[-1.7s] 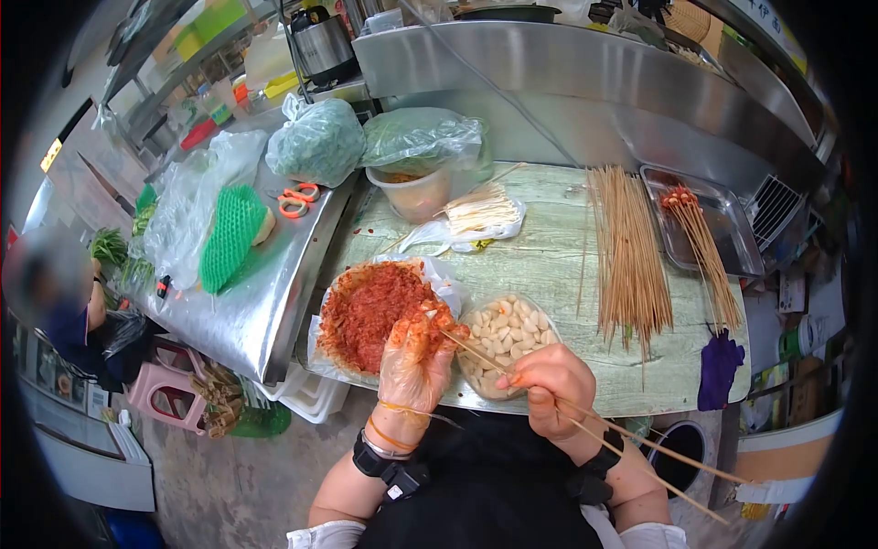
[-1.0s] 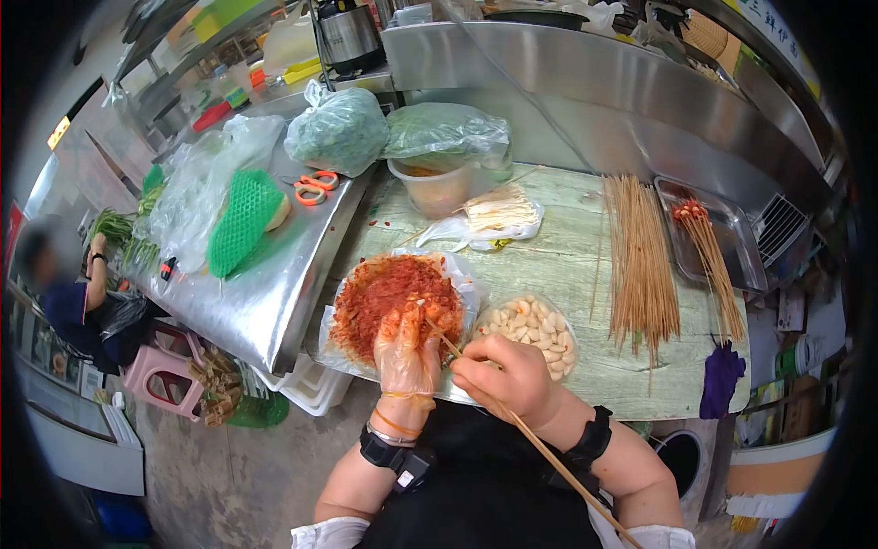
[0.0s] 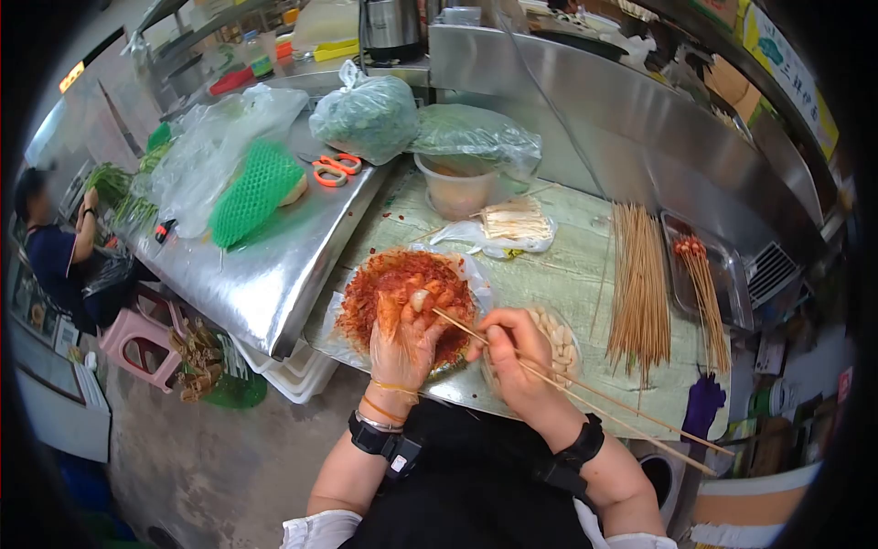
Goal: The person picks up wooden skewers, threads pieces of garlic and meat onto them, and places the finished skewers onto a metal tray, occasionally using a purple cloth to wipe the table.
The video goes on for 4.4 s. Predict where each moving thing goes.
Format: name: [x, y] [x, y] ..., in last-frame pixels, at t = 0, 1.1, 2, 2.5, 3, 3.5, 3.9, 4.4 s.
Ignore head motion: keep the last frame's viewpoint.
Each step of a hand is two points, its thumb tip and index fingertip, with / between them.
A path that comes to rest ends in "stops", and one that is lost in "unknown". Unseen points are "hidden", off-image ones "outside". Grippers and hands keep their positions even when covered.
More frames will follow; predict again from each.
pair of wooden skewers: [565, 386] [489, 410] [486, 411] [565, 356] [716, 300] hidden hidden hidden
pair of wooden skewers: hidden hidden hidden hidden hidden hidden [657, 302] [675, 279]
piece of red marinated meat: [423, 302] [404, 305] [414, 306] [442, 294] [698, 240] hidden hidden hidden
left hand: [386, 299]/[409, 281] [394, 305]/[399, 290] [403, 305]/[406, 291] [392, 298]/[389, 277] [400, 299]/[396, 282] [403, 302]/[401, 290] stops
right hand: [490, 334]/[482, 328] [430, 360]/[442, 304] [455, 369]/[444, 352] [549, 368]/[540, 354] [727, 283]/[721, 276] [631, 280]/[645, 283] [655, 290]/[656, 297] [689, 265]/[682, 270]

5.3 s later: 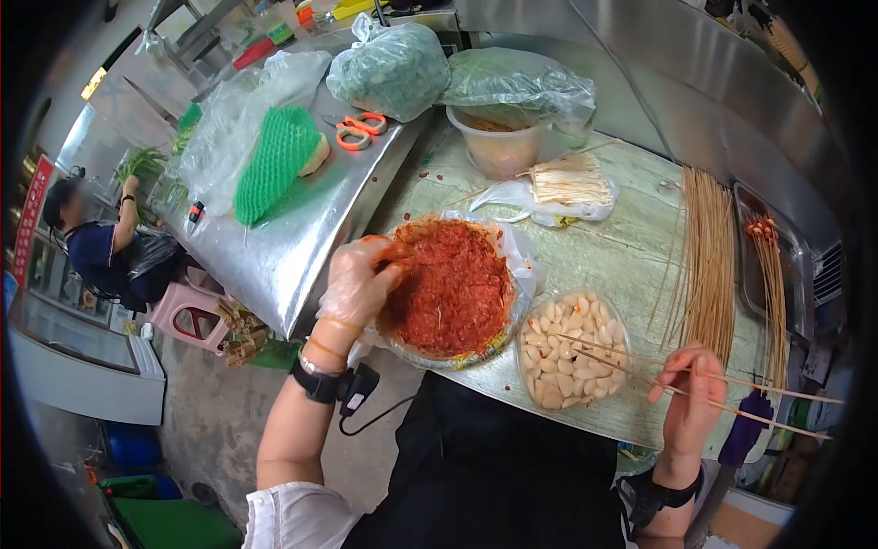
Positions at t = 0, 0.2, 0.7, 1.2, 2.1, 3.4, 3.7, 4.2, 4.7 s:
pair of wooden skewers: [693, 384] [695, 380] [702, 392] [737, 419] [727, 398] [654, 347] [664, 435] [652, 437] [614, 444]
piece of red marinated meat: hidden [422, 247] [391, 244] [432, 293] [457, 297] [492, 337] [486, 309] stops
left hand: [397, 267]/[401, 251] [426, 264]/[423, 253] [405, 243]/[407, 252] [443, 292]/[447, 284] [468, 299]/[475, 290] [484, 343]/[496, 321] [464, 309]/[477, 287] stops
right hand: [701, 356]/[673, 371] [704, 355]/[678, 369] [706, 365]/[679, 376] [740, 383]/[711, 389] [692, 366]/[664, 379] [670, 316]/[638, 330] [668, 406]/[627, 397] [632, 408]/[604, 389] [587, 412]/[570, 396]

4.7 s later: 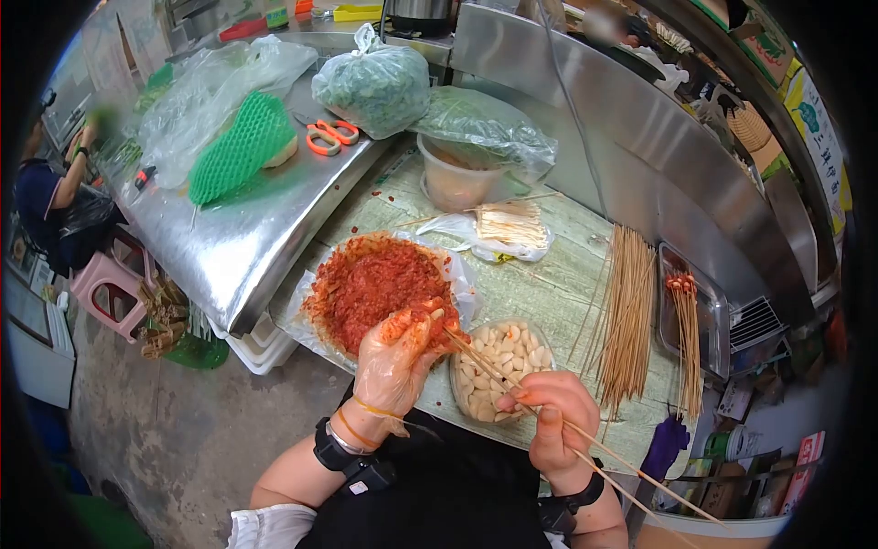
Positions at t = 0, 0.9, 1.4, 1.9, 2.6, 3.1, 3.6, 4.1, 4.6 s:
pair of wooden skewers: [569, 432] [491, 417] [470, 425] [490, 425] [699, 347] hidden hidden hidden hidden
pair of wooden skewers: hidden hidden hidden hidden hidden hidden [647, 332] [640, 270] [619, 340]
piece of red marinated meat: [440, 323] [402, 299] [394, 297] [401, 303] [700, 279] hidden hidden hidden hidden
peeled garlic clove: [436, 314] [401, 288] [392, 284] [398, 290] hidden hidden hidden hidden hidden
left hand: [423, 323]/[438, 307] [393, 301]/[396, 284] [388, 300]/[388, 284] [385, 300]/[389, 286] [387, 296]/[385, 273] [390, 300]/[393, 279] [393, 300]/[398, 282] [396, 300]/[404, 284] [374, 293]/[379, 270]
right hand: [547, 405]/[526, 397] [444, 371]/[440, 360] [431, 368]/[413, 353] [436, 358]/[431, 339] [710, 330]/[704, 319] [636, 315]/[635, 319] [646, 321]/[645, 330] [642, 261]/[640, 266] [596, 348]/[595, 343]

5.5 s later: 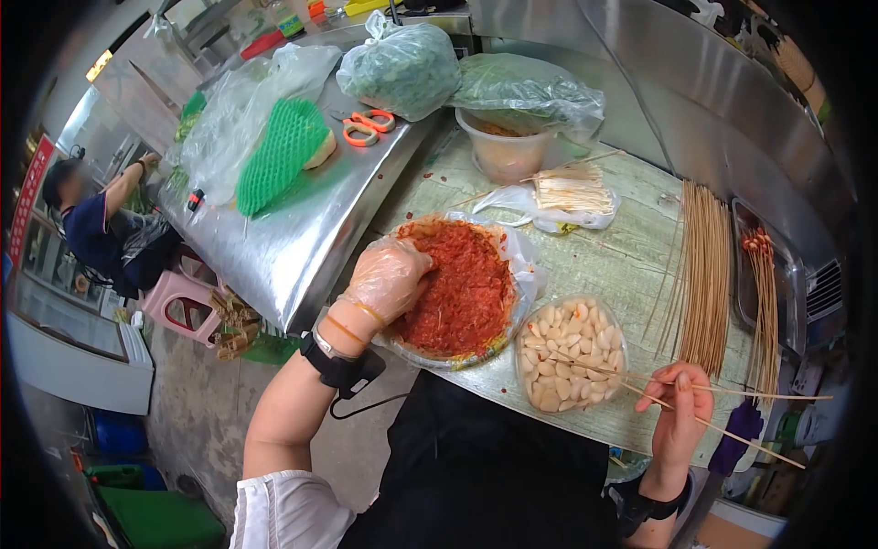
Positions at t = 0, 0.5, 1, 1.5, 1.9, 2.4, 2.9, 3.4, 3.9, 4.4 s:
pair of wooden skewers: [679, 397] [686, 405] [693, 410] [724, 419] [719, 399] [716, 354] [677, 421] [660, 439] [652, 431] [616, 434]
piece of red marinated meat: hidden hidden [411, 247] [447, 297] [485, 296] [478, 300] [500, 335] [506, 327] [501, 320] [497, 313]
peeled garlic clove: hidden hidden hidden hidden hidden hidden [515, 329] [495, 317] [492, 311] [491, 303]
left hand: [422, 280]/[421, 270] [417, 269]/[412, 260] [417, 251]/[410, 258] [451, 288]/[460, 286] [484, 303]/[492, 294] [478, 299]/[483, 292] [516, 343]/[524, 318] [484, 322]/[503, 305] [477, 315]/[497, 300] [472, 313]/[493, 294]
right hand: [686, 373]/[668, 378] [691, 379]/[673, 384] [694, 386]/[677, 390] [721, 390]/[700, 389] [706, 359]/[681, 361] [682, 317]/[660, 327] [666, 384]/[636, 385] [665, 416]/[638, 408] [655, 410]/[630, 403] [603, 413]/[587, 405]

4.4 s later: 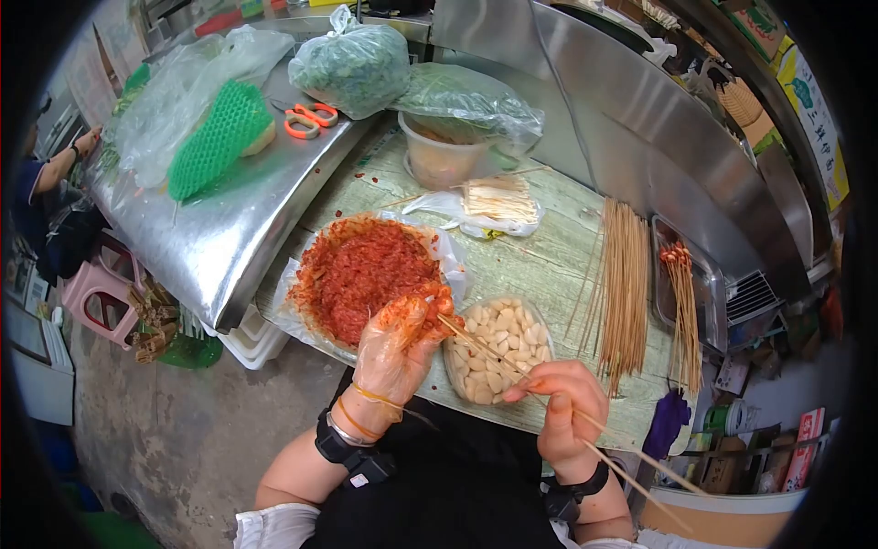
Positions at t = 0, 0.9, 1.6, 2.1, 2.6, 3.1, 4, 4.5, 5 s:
pair of wooden skewers: [565, 410] [521, 417] [566, 352] [699, 313] hidden hidden hidden hidden hidden
pair of wooden skewers: hidden hidden hidden hidden hidden [648, 303] [612, 384] [630, 382] [631, 386]
piece of red marinated meat: [435, 307] [412, 294] [437, 266] [692, 253] hidden hidden hidden hidden hidden
left hand: [412, 307]/[430, 290] [399, 294]/[410, 280] [381, 278]/[369, 250] [381, 277]/[380, 255] [384, 280]/[383, 260] [385, 282]/[387, 264] [323, 262]/[320, 250] [338, 256]/[338, 253] [348, 265]/[352, 270]
right hand: [552, 392]/[533, 388] [485, 382]/[475, 374] [574, 355]/[563, 348] [712, 298]/[705, 292] [622, 294]/[635, 299] [647, 290]/[647, 296] [554, 371]/[550, 370] [634, 357]/[604, 367] [627, 361]/[602, 370]

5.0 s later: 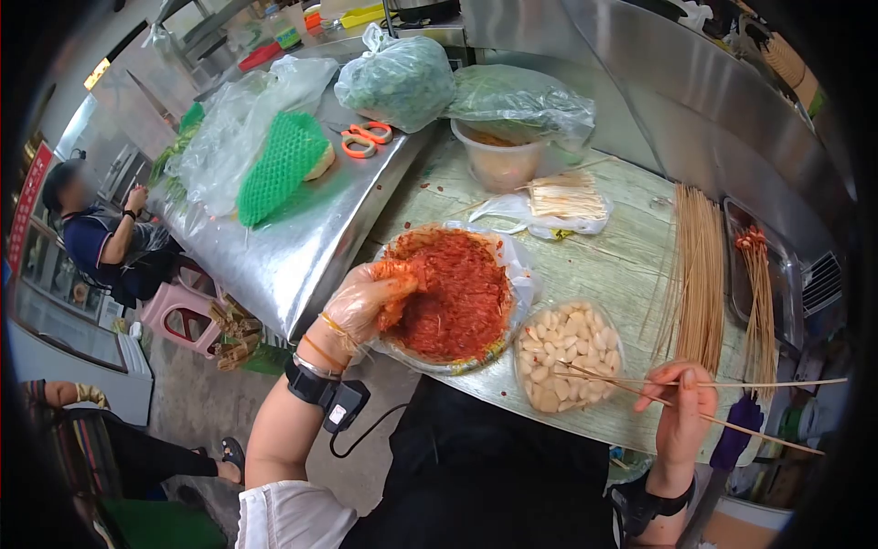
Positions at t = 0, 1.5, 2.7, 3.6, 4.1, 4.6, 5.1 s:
pair of wooden skewers: [693, 398] [697, 351] [640, 354] [633, 412] [608, 432] [598, 436] [570, 435]
piece of red marinated meat: [403, 279] [466, 292] [504, 353] [496, 323] [492, 317] [487, 313] [477, 304]
peeled garlic clove: hidden hidden [500, 343] [491, 312] [484, 310] [479, 305] [468, 296]
left hand: [410, 278]/[415, 283] [463, 293]/[471, 286] [480, 337]/[504, 330] [477, 321]/[490, 303] [464, 315]/[482, 302] [465, 314]/[478, 294] [459, 304]/[469, 286]
right hand: [691, 370]/[664, 379] [630, 313]/[612, 325] [662, 329]/[638, 340] [610, 382]/[588, 376] [580, 400]/[564, 390] [557, 394]/[546, 383] [514, 372]/[508, 367]

